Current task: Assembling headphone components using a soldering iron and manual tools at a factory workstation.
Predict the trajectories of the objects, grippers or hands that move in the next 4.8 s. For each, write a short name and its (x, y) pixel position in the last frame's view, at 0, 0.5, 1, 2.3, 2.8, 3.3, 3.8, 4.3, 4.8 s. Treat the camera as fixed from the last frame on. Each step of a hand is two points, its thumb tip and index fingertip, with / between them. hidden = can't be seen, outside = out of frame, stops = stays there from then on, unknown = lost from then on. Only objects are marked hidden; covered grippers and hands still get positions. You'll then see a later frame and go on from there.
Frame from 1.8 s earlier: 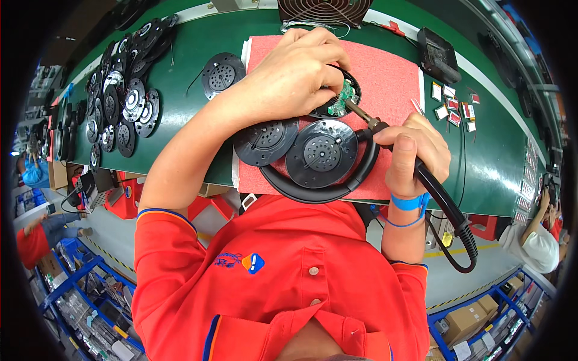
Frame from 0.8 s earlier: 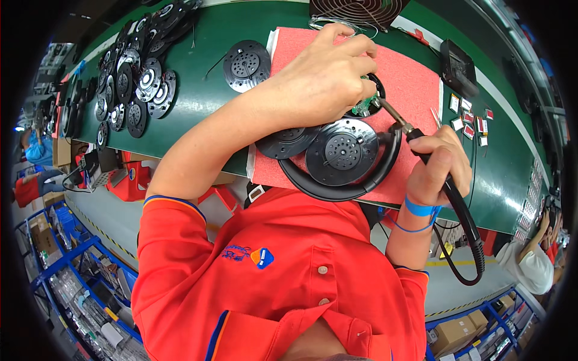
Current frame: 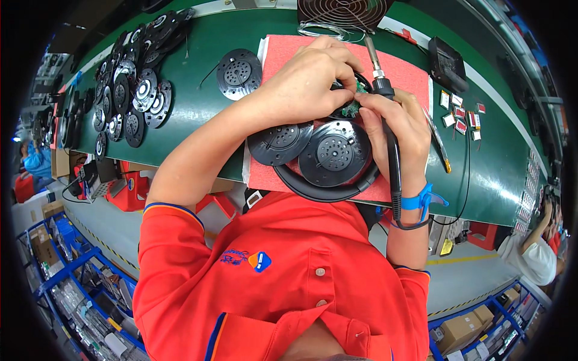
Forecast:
soldering iron: (387, 113) (427, 132) (419, 158) (465, 180) (458, 174) (458, 181) (385, 200) (378, 185) (472, 215)
black headphones with open earcup: (332, 152) (334, 152) (332, 151) (317, 145) (313, 143) (317, 138) (310, 167) (333, 132) (476, 79)
round black speaker plate: (280, 138) (280, 138) (280, 138) (280, 138) (280, 138) (280, 138) (280, 138) (282, 124) (430, 42)
metal tweezers: (438, 140) (438, 140) (438, 140) (438, 140) (445, 153) (454, 152) (449, 149) stops
left hand: (347, 95)/(348, 90) (343, 94)/(345, 89) (343, 93)/(344, 89) (337, 89)/(338, 85) (334, 89)/(336, 84) (337, 85)/(336, 80) (242, 39)/(241, 32) (135, 20)/(131, 19) outside
right hand: (362, 112)/(366, 100) (427, 145)/(412, 111) (427, 141)/(398, 139) (458, 162)/(464, 157) (442, 166)/(456, 160) (450, 175)/(454, 163) (355, 202)/(375, 207) (363, 194)/(365, 186) (454, 196)/(467, 201)

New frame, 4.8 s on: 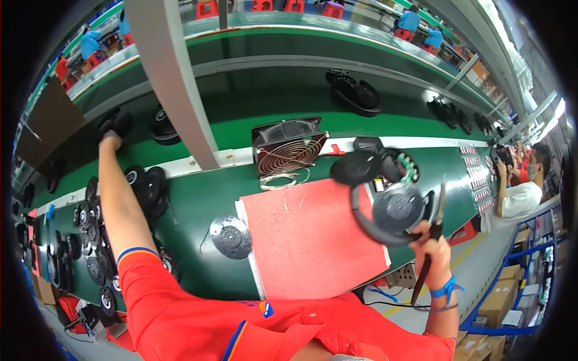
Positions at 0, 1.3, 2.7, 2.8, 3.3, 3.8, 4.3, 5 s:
soldering iron: (432, 245) (404, 230) (341, 230) (344, 227) (353, 215) (346, 214) (346, 213) (358, 214)
black headphones with open earcup: (395, 200) (400, 154) stops
black headphones with open earcup: (116, 125) (311, 253) (311, 263) stops
round black speaker plate: (231, 237) (231, 237) (263, 245) (265, 246) (267, 249) (264, 249) (260, 249) (258, 250)
left hand: (116, 144)/(111, 131) (298, 229)/(287, 217) (303, 254)/(306, 246) (318, 245)/(319, 239) (324, 231)/(320, 225) (319, 229)/(317, 224) (315, 227)/(313, 222) (308, 220)/(307, 215)
right hand: (412, 243)/(423, 241) (386, 241)/(395, 238) (331, 237)/(330, 236) (332, 236)/(331, 232) (333, 227)/(338, 218) (325, 228)/(331, 218) (325, 228)/(330, 216) (343, 218)/(344, 211)

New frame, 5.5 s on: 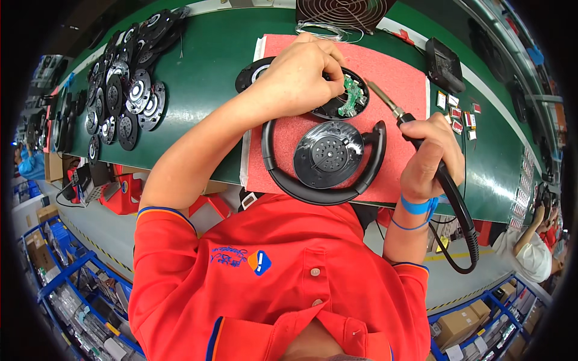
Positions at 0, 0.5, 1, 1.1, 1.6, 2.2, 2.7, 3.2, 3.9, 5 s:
soldering iron: (428, 152) (413, 149) (407, 144) (407, 144) (415, 149) (411, 150) (409, 150) (420, 152) (424, 154) (417, 154)
right hand: (429, 138)/(411, 125) (413, 128)/(397, 131) (403, 123)/(392, 128) (402, 122)/(392, 128) (415, 128)/(400, 133) (408, 126)/(394, 133) (406, 126)/(393, 133) (426, 133)/(405, 135) (429, 132)/(408, 136) (413, 129)/(399, 135)

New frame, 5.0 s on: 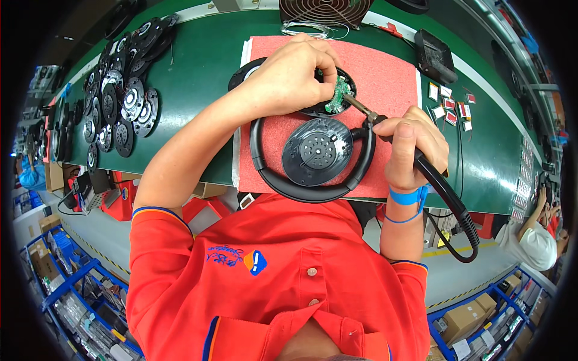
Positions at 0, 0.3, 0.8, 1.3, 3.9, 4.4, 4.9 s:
soldering iron: (406, 146) (402, 144) (400, 142) (414, 148) (487, 173) (425, 24) (454, 146)
black headphones with open earcup: (315, 145) (315, 146) (316, 146) (315, 146) (451, 78) outside (425, 3)
black headphones with open earcup: hidden hidden hidden hidden (75, 125) (66, 136) (61, 102)
left hand: (327, 86)/(325, 84) (325, 86)/(324, 83) (324, 86)/(324, 82) (324, 86)/(323, 82) (70, 147)/(64, 153) (72, 147)/(65, 143) (44, 140)/(49, 132)
right hand: (400, 121)/(387, 128) (393, 117)/(379, 123) (391, 116)/(377, 122) (406, 121)/(390, 126) (466, 146)/(474, 137) (415, 19)/(423, 7) (440, 140)/(450, 133)

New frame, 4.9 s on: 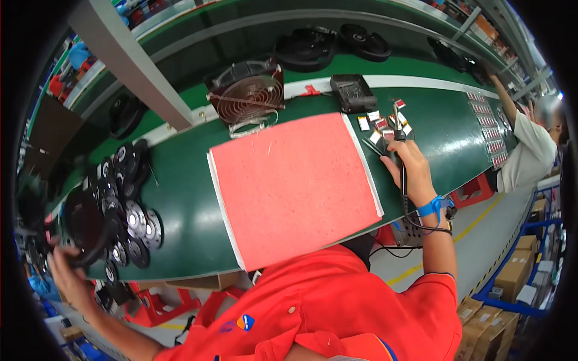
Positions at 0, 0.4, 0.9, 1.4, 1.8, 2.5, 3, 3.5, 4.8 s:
soldering iron: (401, 153) (401, 151) (403, 159) (360, 150) (328, 172) (317, 170) (345, 150) (347, 147) (398, 163)
black headphones with open earcup: (72, 221) (289, 197) (286, 200) (296, 200) (317, 203) (290, 215) (297, 219) (297, 224) (297, 218)
round black speaker plate: hidden hidden hidden hidden hidden (151, 172) (304, 225) (301, 231) (277, 221)
left hand: (65, 253)/(68, 247) (248, 200)/(247, 191) (266, 157)/(259, 144) (286, 162)/(282, 157) (220, 177)/(218, 166) (164, 162)/(170, 160) (305, 175)/(306, 178) (312, 168)/(312, 168) (298, 157)/(298, 159)
right hand: (389, 156)/(392, 146) (391, 155)/(392, 149) (389, 160)/(392, 155) (345, 157)/(343, 150) (319, 177)/(313, 179) (300, 185)/(300, 167) (319, 170)/(325, 149) (320, 162)/(328, 145) (387, 162)/(389, 156)

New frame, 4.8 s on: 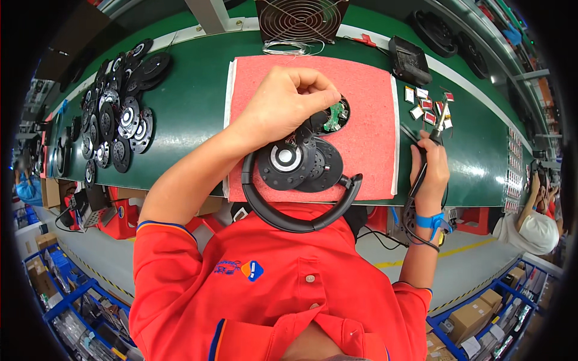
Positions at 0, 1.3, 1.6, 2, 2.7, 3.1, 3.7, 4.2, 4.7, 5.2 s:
soldering iron: (430, 152) (400, 133) (391, 127) (386, 132) (427, 140) (400, 157) (395, 155) (391, 154) stops
metal tweezers: (414, 138) (366, 126) (374, 111) (360, 118) (400, 129) (389, 121) stops
left hand: (335, 95)/(334, 99) (338, 109)/(339, 114) (336, 97)/(339, 104) (337, 98)/(340, 105) (326, 104)/(324, 101) stops
right hand: (418, 146)/(424, 141) (362, 128)/(383, 128) (371, 119)/(379, 118) (363, 123)/(373, 124) (407, 133)/(412, 122) (401, 160)/(386, 143) unknown

